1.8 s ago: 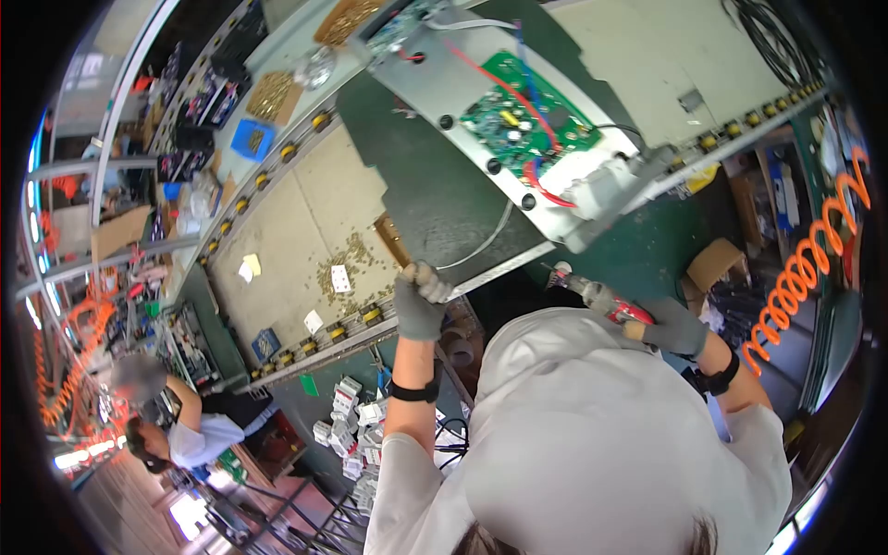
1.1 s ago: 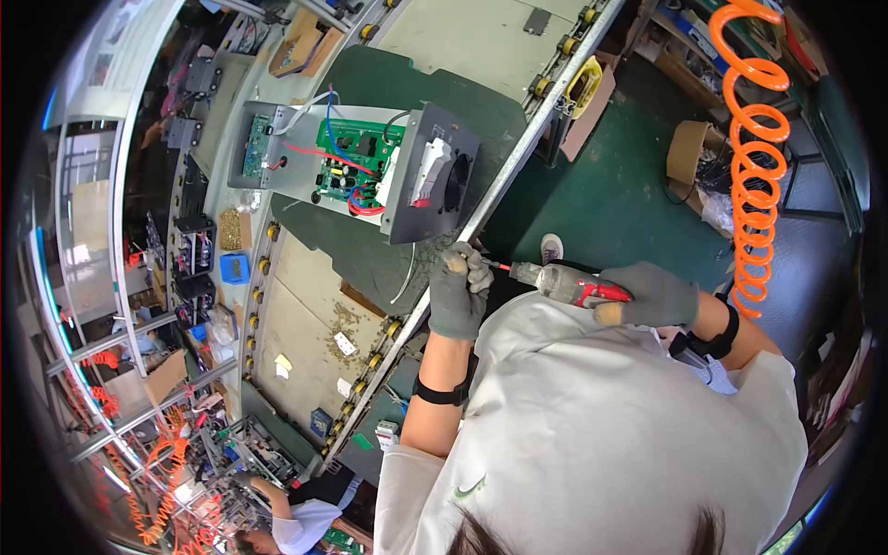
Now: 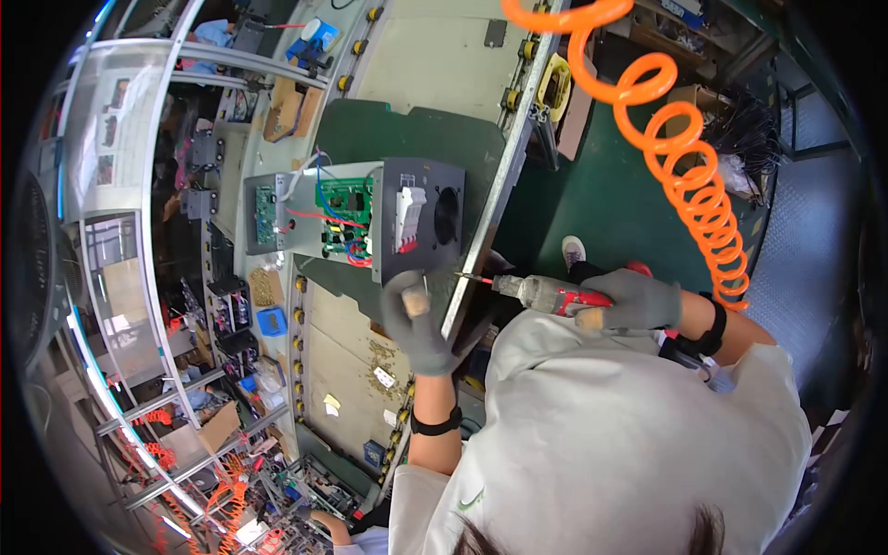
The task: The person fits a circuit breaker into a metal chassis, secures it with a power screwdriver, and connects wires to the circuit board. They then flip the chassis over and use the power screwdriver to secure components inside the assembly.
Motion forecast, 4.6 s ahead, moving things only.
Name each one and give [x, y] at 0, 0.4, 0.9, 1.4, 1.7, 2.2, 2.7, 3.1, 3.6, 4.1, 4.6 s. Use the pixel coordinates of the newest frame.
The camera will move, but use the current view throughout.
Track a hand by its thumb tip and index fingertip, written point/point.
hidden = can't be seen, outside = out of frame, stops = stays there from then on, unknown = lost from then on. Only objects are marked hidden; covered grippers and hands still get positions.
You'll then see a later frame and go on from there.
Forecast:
red and grey power screwdriver: [555, 296] [568, 271] [552, 264] [546, 264] [548, 271] [554, 285] [532, 272] [515, 262] [494, 256] [497, 239] [492, 239]
grey metal chassis with circuit board: [354, 215] [355, 212] [354, 208] [349, 212] [351, 214] [354, 209] [385, 221] [366, 213] stops
left hand: [426, 286]/[417, 271] [404, 270]/[369, 235] [408, 266]/[365, 242] [409, 265]/[371, 244] [409, 264]/[372, 243] [411, 261]/[364, 241] [387, 262]/[376, 237] [375, 259]/[380, 242] [379, 262]/[382, 245] stops
right hand: [581, 323]/[586, 318] [589, 296]/[590, 298] [572, 291]/[585, 295] [563, 290]/[585, 295] [565, 297]/[584, 305] [573, 307]/[583, 313] [556, 305]/[556, 300] [530, 287]/[541, 293] [508, 282]/[525, 285] [512, 269]/[538, 258] [508, 268]/[535, 259]

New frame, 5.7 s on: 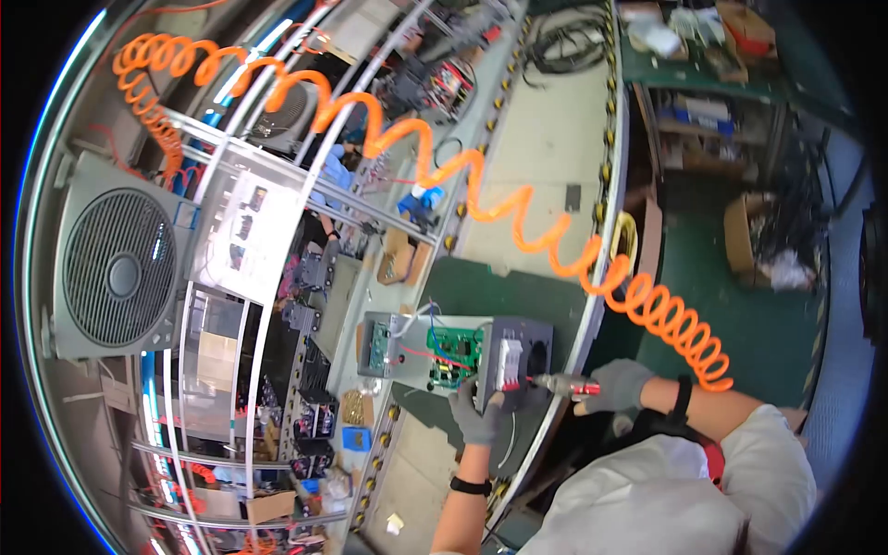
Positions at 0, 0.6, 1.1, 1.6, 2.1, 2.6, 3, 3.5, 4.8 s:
red and grey power screwdriver: [569, 386] [571, 385] [602, 407] [603, 449] [573, 474] [570, 480] [576, 479] [583, 478] [562, 398]
left hand: [497, 395]/[473, 378] [502, 397]/[475, 379] [505, 457]/[508, 438] [542, 470]/[537, 451] [514, 461]/[512, 449] [520, 457]/[520, 450] [521, 454]/[521, 449] [522, 453]/[523, 447] [500, 389]/[485, 375]
right hand: [583, 414]/[596, 390] [580, 410]/[604, 384] [608, 419]/[635, 418] [611, 475]/[638, 466] [574, 503]/[608, 497] [569, 510]/[597, 495] [577, 509]/[600, 494] [587, 505]/[609, 490] [571, 429]/[595, 411]

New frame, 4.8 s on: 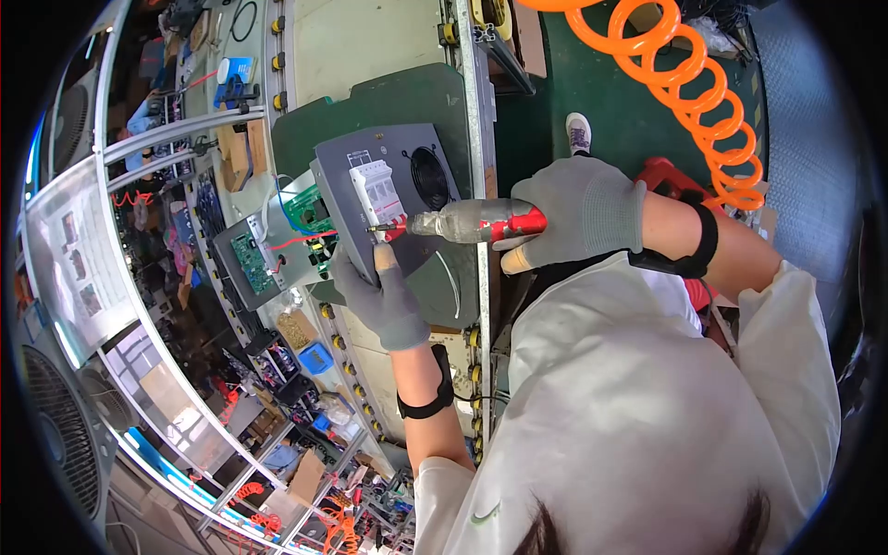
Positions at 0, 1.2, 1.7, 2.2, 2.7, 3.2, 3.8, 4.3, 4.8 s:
red and grey power screwdriver: [480, 221] [468, 209] [551, 197] [566, 87] [512, 42] hidden hidden hidden hidden
grey metal chassis with circuit board: [347, 215] [332, 222] [326, 221] [319, 226] [310, 231] [331, 220] stops
thin white wire with connector: [452, 282] [452, 282] [452, 282] [452, 282] [452, 282] [452, 282] [439, 244] [466, 279] [391, 285]
left hand: [384, 245]/[357, 235] [388, 254]/[336, 232] [389, 256]/[343, 230] [376, 228]/[344, 227] [380, 228]/[352, 228] [389, 296]/[382, 288] [466, 259]/[447, 245] [422, 225]/[435, 217] [393, 263]/[399, 279]
right hand: [518, 267]/[544, 222] [501, 257]/[533, 197] [595, 250]/[609, 196] [600, 97]/[601, 79] [514, 34]/[515, 25] [498, 52]/[493, 40] [513, 205]/[507, 193] [374, 350]/[366, 341] [338, 289]/[329, 280]

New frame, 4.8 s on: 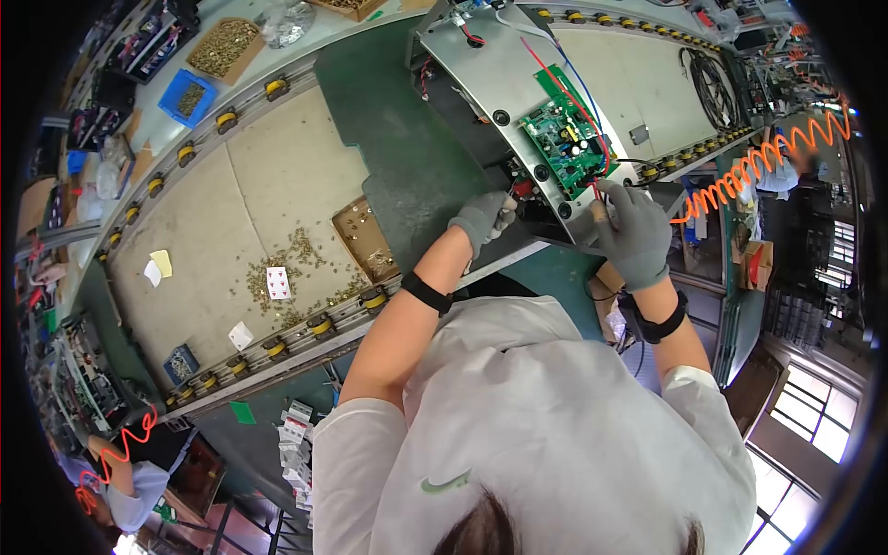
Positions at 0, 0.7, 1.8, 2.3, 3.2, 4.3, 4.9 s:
thin white wire with connector: [502, 208] [466, 184] [479, 197] hidden hidden hidden hidden
left hand: [511, 198]/[500, 211] [432, 190]/[430, 209] [473, 166]/[476, 156] [522, 185]/[528, 177] [535, 186]/[537, 174] [518, 201]/[503, 180] [513, 193]/[506, 177]
right hand: [603, 203]/[607, 190] [589, 203]/[592, 183] [506, 206]/[506, 179] [596, 195]/[602, 173] [578, 202]/[580, 182] [553, 173]/[539, 163] [583, 156]/[568, 150]

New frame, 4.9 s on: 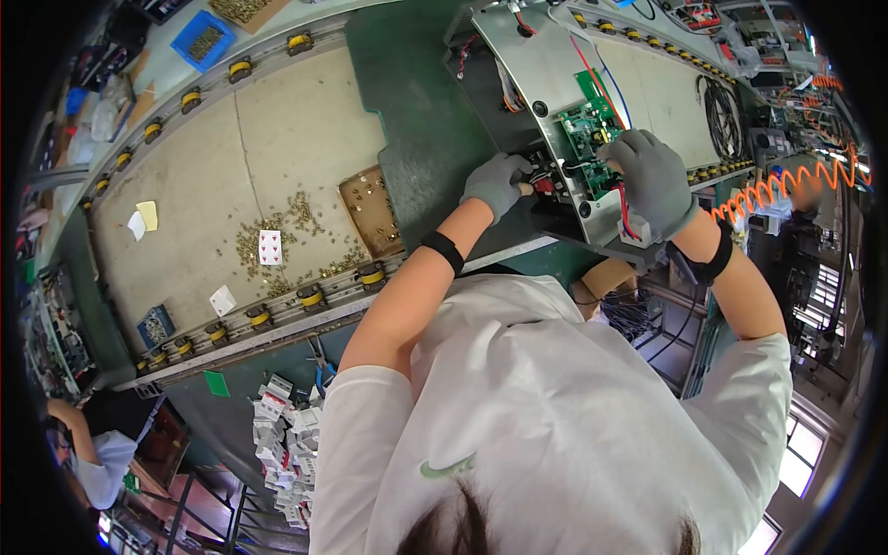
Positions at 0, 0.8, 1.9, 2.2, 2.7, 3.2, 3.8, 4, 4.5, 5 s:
thin white wire with connector: hidden [596, 174] [616, 166] [622, 183] [637, 180] [608, 145] [560, 136] [555, 145] [559, 166] [568, 137]
thin black wire with white connector: hidden hidden [559, 147] [562, 134] [562, 138] [540, 163] hidden hidden hidden hidden
left hand: [534, 185]/[528, 169] [548, 173]/[550, 160] [570, 149]/[571, 143] [567, 137]/[565, 134] [571, 143]/[572, 140] [566, 160]/[563, 157] [551, 140]/[553, 148] [537, 140]/[538, 142] [543, 149]/[544, 156] [564, 141]/[547, 147]
right hand: [617, 161]/[605, 153] [625, 176]/[613, 165] [646, 172]/[636, 157] [647, 205]/[645, 194] [657, 198]/[654, 186] [627, 123]/[613, 105] [574, 157]/[558, 126] [582, 155]/[576, 142] [587, 151]/[589, 150] [580, 95]/[577, 91]

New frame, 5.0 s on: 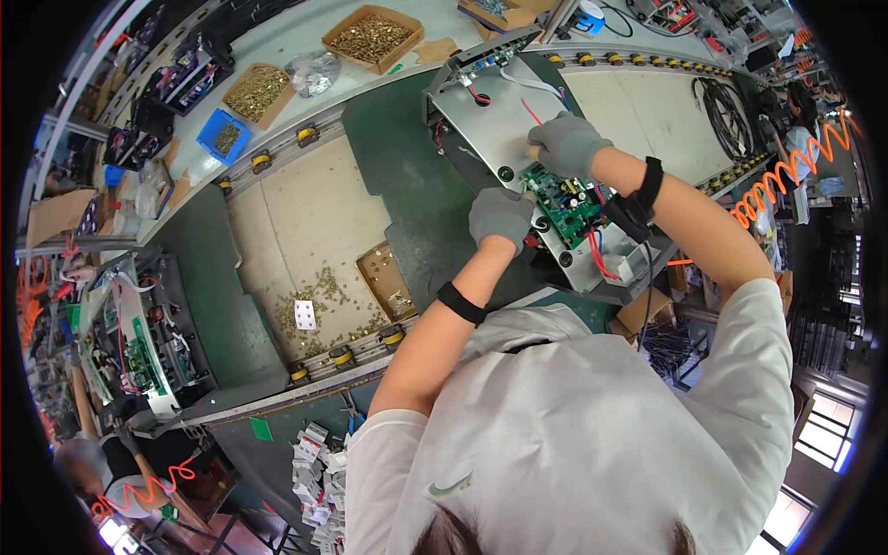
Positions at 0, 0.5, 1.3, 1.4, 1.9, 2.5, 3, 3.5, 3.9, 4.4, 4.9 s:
left hand: [532, 199]/[519, 208] [531, 194]/[518, 196] [541, 167]/[527, 148] [544, 164]/[532, 147] [541, 153]/[538, 140] [544, 160]/[547, 153] [532, 161]/[547, 153] [543, 158]/[540, 151] [529, 161]/[536, 150] [542, 154]/[543, 147] [543, 157]/[536, 152]
right hand: [538, 152]/[538, 147] [517, 172]/[523, 166] [548, 154]/[546, 142] [549, 152]/[549, 142] [608, 166]/[606, 143] [653, 207]/[655, 200] [655, 209]/[657, 205] stops

